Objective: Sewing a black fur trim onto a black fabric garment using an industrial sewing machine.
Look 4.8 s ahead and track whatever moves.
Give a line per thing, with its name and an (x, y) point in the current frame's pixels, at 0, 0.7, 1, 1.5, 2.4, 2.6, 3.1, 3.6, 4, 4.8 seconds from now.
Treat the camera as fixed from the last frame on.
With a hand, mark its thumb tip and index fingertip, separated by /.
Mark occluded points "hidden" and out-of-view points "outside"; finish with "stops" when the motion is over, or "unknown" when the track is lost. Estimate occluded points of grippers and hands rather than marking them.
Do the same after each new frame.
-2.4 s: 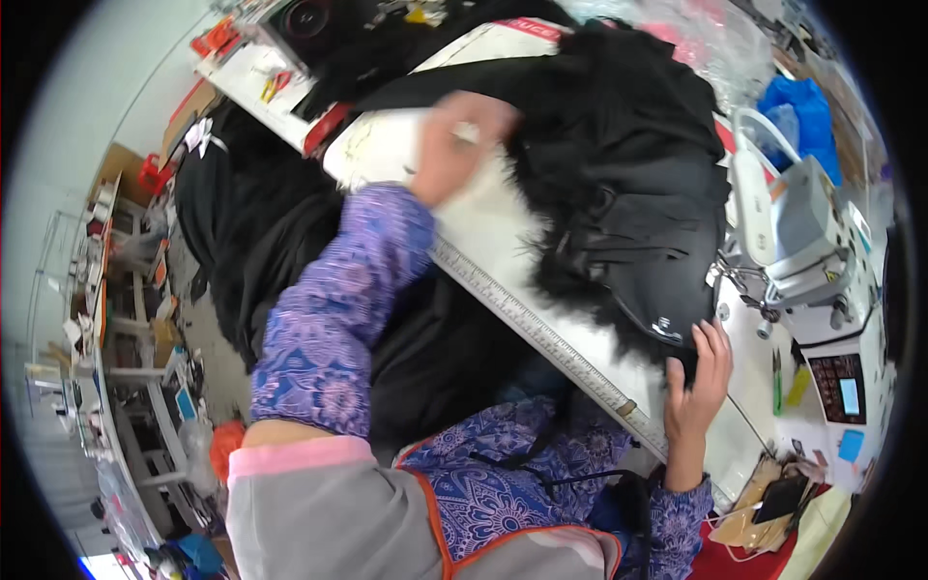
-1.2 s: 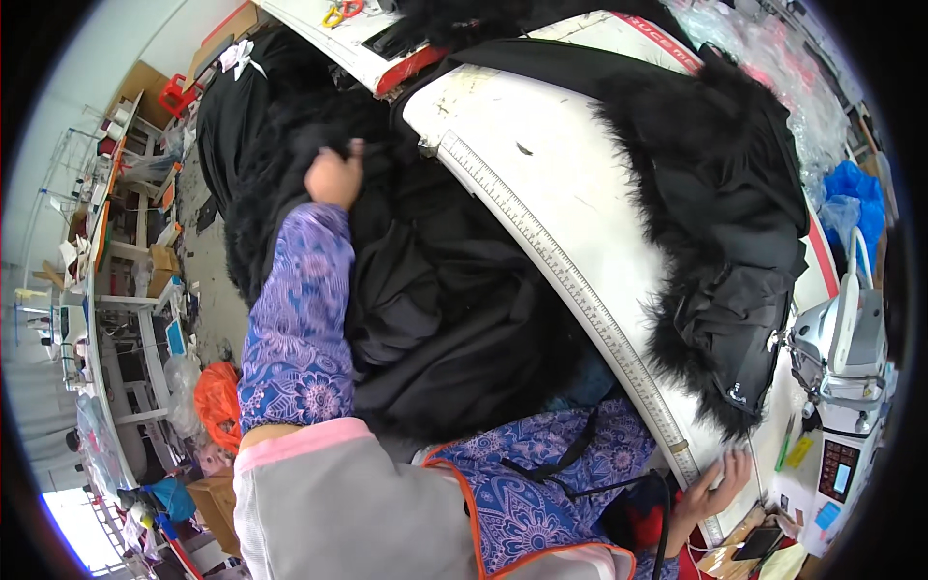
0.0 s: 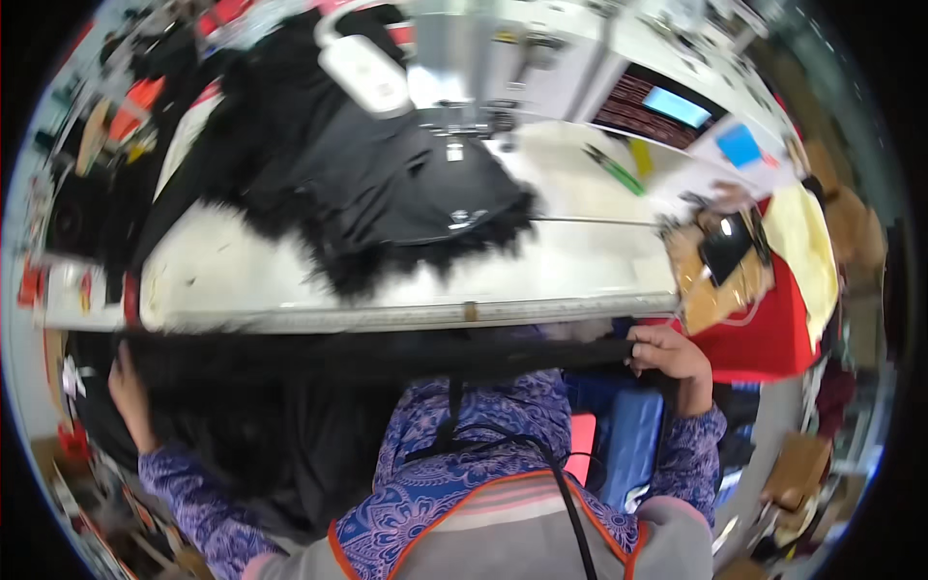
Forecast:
black fur trim strip: (377, 355) (577, 324) (565, 258) (566, 266) (578, 284) (581, 286) (546, 266) (545, 331) (525, 316) (559, 327)
large black scissors: hidden (775, 238) (758, 228) (774, 255) (655, 347) (698, 336) (757, 230) (761, 242) stops
left hand: (137, 349)/(137, 341) (547, 332)/(531, 332) (557, 270)/(547, 291) (553, 277)/(541, 290) (559, 299)/(553, 290) (558, 299)/(553, 292) (541, 285)/(541, 292) (563, 314)/(558, 285) (543, 294)/(541, 293) (567, 330)/(575, 309)
right hand: (625, 356)/(622, 363) (655, 333)/(646, 331) (757, 241)/(760, 239) (755, 273)/(759, 278) (619, 402)/(638, 389) (658, 368)/(669, 377) (760, 226)/(768, 225) (586, 291)/(584, 276) (578, 296)/(583, 280) (638, 356)/(636, 354)

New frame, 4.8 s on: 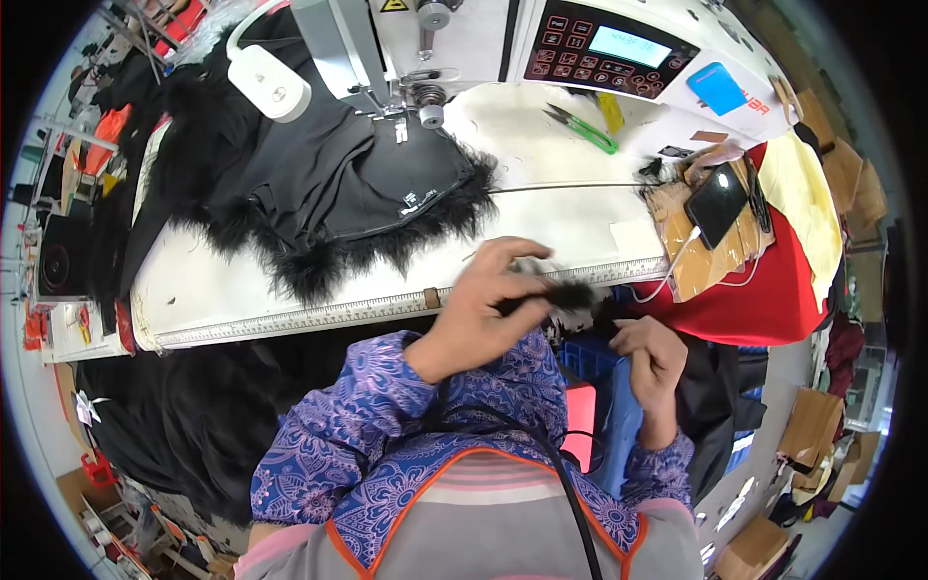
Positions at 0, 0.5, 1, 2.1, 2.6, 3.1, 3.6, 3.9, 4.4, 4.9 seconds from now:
black fur-edged garment: (319, 171) (297, 165) (271, 139) (231, 144) (245, 147) (244, 157) (233, 143) stops
black fur trim strip: (529, 307) (484, 345) (508, 317) (517, 301) (520, 292) (513, 285) (521, 278) stops
left hand: (538, 310)/(546, 286) (391, 184)/(389, 169) (391, 150)/(392, 126) (351, 176)/(370, 156) (368, 180)/(376, 155) (391, 197)/(396, 171) (400, 185)/(407, 158) (399, 179)/(402, 157) (401, 176)/(403, 156) (403, 171)/(405, 151)
right hand: (624, 331)/(622, 329) (535, 259)/(536, 241) (468, 170)/(461, 151) (482, 174)/(462, 158) (458, 170)/(440, 156) (442, 178)/(409, 164) (454, 169)/(430, 156) (467, 165)/(439, 156) (468, 168)/(463, 168) (457, 158)/(443, 151)

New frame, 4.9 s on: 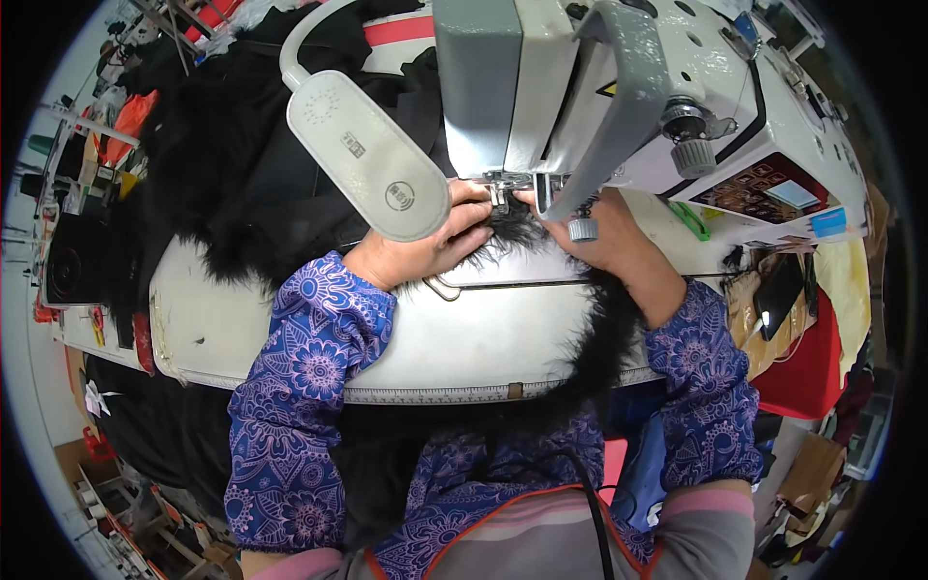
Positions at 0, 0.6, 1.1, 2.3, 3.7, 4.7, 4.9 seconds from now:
black fur-edged garment: (283, 181) (291, 187) (299, 192) (302, 208) (282, 198) (307, 199) (304, 200)
black fur trim strip: (597, 362) (563, 379) (419, 362) (405, 377) (393, 363) (419, 357) (419, 351)
left hand: (486, 231)/(494, 210) (463, 242)/(470, 226) (473, 258)/(489, 229) (451, 268)/(477, 246) (462, 251)/(488, 232) (480, 246)/(490, 224) (478, 251)/(494, 223)
right hand: (540, 215)/(524, 203) (526, 340)/(528, 293) (465, 345)/(456, 314) (535, 254)/(522, 238) (540, 264)/(521, 249) (549, 248)/(528, 229) (539, 244)/(520, 220)

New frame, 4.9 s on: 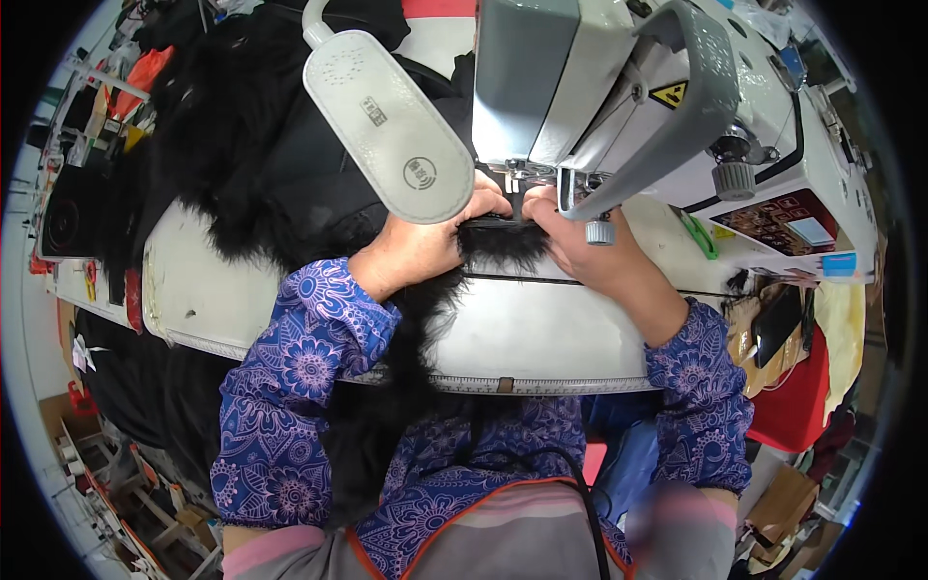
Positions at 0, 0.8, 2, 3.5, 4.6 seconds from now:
black fur-edged garment: (312, 167) (297, 165) (285, 160) (346, 185) (331, 170)
black fur trim strip: (413, 333) (388, 337) (381, 340) (313, 281) (183, 282)
left hand: (485, 238)/(504, 212) (473, 224)/(495, 208) (449, 216)/(498, 191) (227, 298)/(220, 280) unknown
right hand: (547, 239)/(531, 212) (564, 251)/(541, 233) (555, 248)/(550, 232) (572, 259)/(581, 213) (404, 290)/(406, 278)

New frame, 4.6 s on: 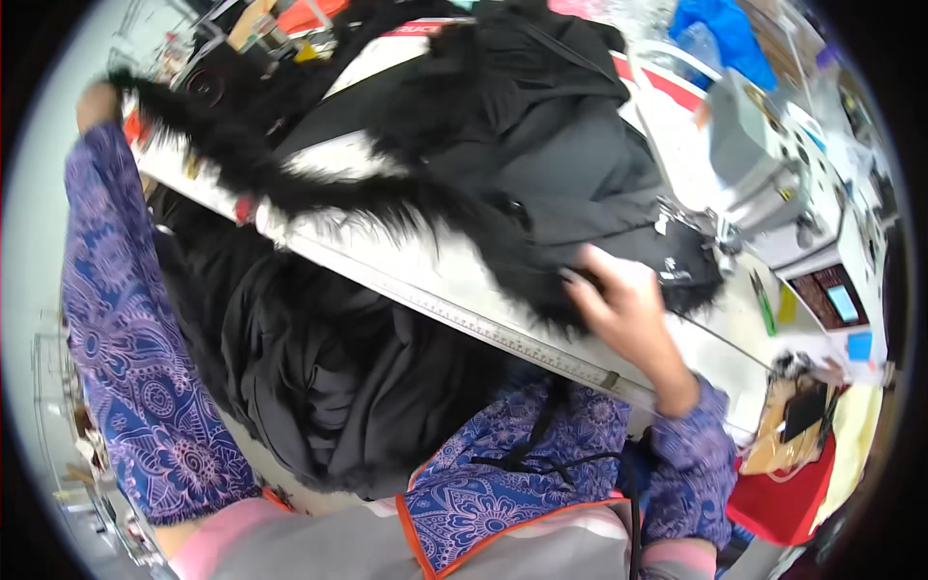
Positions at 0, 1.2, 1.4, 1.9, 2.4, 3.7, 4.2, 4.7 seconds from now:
black fur-edged garment: (544, 159) (535, 146) (531, 146) (524, 158) (513, 159) (527, 162) (522, 160) (520, 160)
black fur trim strip: (334, 193) (415, 202) (413, 202) (415, 203) (415, 197) (406, 199) stops
left hand: (122, 86)/(111, 86) (595, 241)/(622, 227) (599, 253)/(614, 249) (593, 273)/(615, 262) (601, 280)/(622, 263) (607, 274)/(634, 260) (598, 275)/(622, 262) (599, 279)/(623, 267)
right hand: (565, 274)/(569, 266) (653, 285)/(654, 273) (651, 293)/(648, 280) (653, 297)/(647, 279) (645, 308)/(642, 288) (647, 290)/(649, 278) (649, 294)/(652, 280) (663, 304)/(650, 285)

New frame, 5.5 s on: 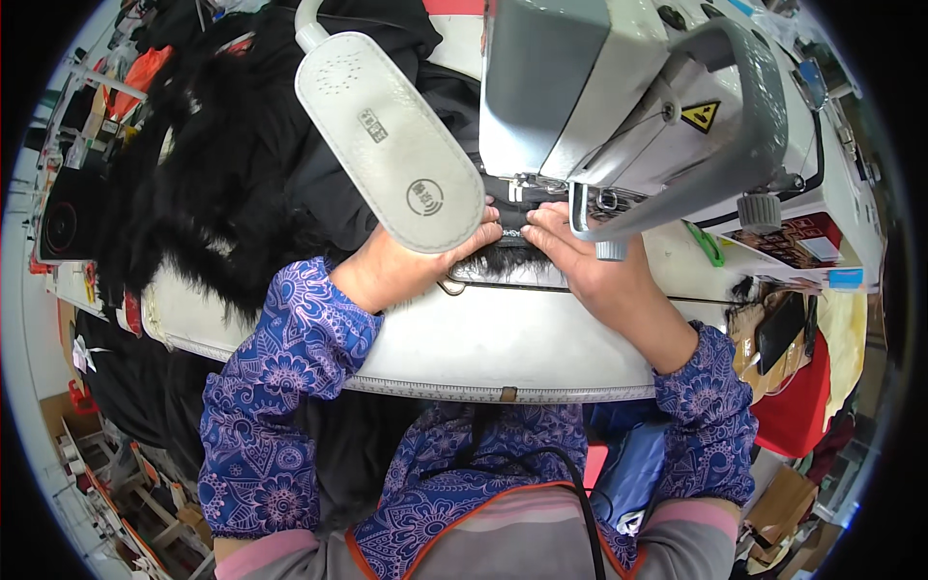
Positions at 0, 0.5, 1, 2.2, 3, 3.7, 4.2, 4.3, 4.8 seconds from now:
black fur-edged garment: (312, 167) (298, 163) (292, 158) (318, 155) (325, 152) (303, 146) (307, 143) (307, 142) (316, 155)
black fur trim strip: (218, 275) (214, 271) (222, 263) (218, 254) (222, 259) (217, 257) (221, 259) (220, 258) (225, 264)
left hand: (479, 243)/(497, 234) (467, 251)/(500, 233) (467, 222)/(509, 205) (472, 241)/(491, 220) (475, 247)/(493, 227) (475, 218)/(491, 202) (464, 224)/(493, 202) (459, 225)/(491, 207) (468, 246)/(499, 225)
right hand: (564, 257)/(539, 231) (553, 248)/(535, 237) (573, 227)/(538, 217) (555, 260)/(538, 241) (563, 248)/(545, 226) (581, 232)/(536, 202) (576, 222)/(541, 204) (574, 223)/(543, 204) (588, 263)/(565, 253)

